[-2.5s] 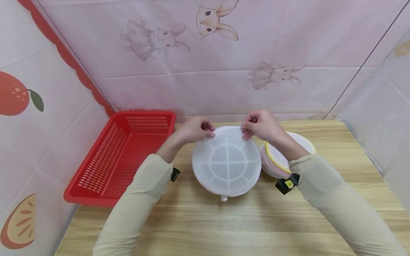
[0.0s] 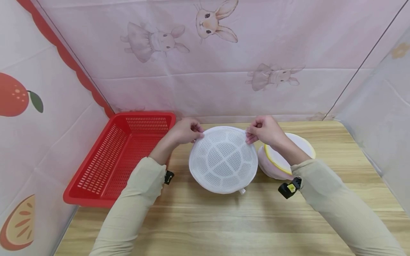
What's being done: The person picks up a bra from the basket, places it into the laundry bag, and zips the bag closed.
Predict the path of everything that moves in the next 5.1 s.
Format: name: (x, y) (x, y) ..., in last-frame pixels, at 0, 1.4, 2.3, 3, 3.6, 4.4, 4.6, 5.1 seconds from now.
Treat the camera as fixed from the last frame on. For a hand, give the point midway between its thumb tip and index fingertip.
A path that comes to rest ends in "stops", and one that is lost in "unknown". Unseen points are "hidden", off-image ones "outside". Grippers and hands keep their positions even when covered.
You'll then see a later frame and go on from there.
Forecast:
left hand: (200, 135) (212, 136) (196, 137) (197, 138) (209, 134) (216, 135) (216, 134) (211, 132)
right hand: (244, 131) (234, 129) (243, 132) (242, 130) (238, 128) (233, 128) (234, 128) (240, 128)

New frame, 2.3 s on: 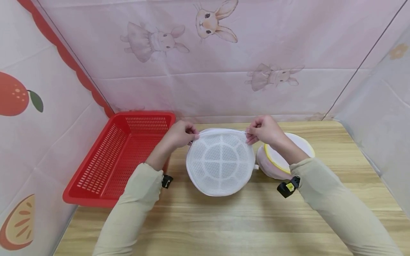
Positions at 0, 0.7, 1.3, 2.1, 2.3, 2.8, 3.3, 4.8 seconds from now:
white mesh laundry bag: (220, 161) (223, 161) (227, 163) (227, 165) (227, 165) (226, 163) (226, 160) (230, 158)
left hand: (196, 137) (196, 137) (209, 134) (216, 134) (215, 134) (211, 132) (204, 134) (208, 134)
right hand: (243, 132) (242, 129) (238, 128) (232, 128) (234, 128) (240, 127) (246, 129) (246, 126)

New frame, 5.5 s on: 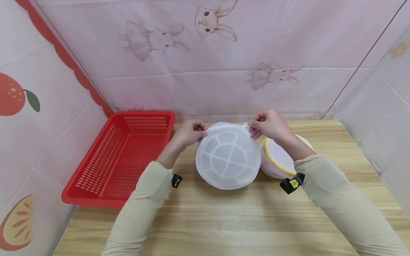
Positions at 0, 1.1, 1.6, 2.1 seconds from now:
white mesh laundry bag: (228, 156) (217, 146) (216, 146) hidden
left hand: (204, 132) (187, 135) (185, 136) unknown
right hand: (247, 125) (250, 146) (242, 154) unknown

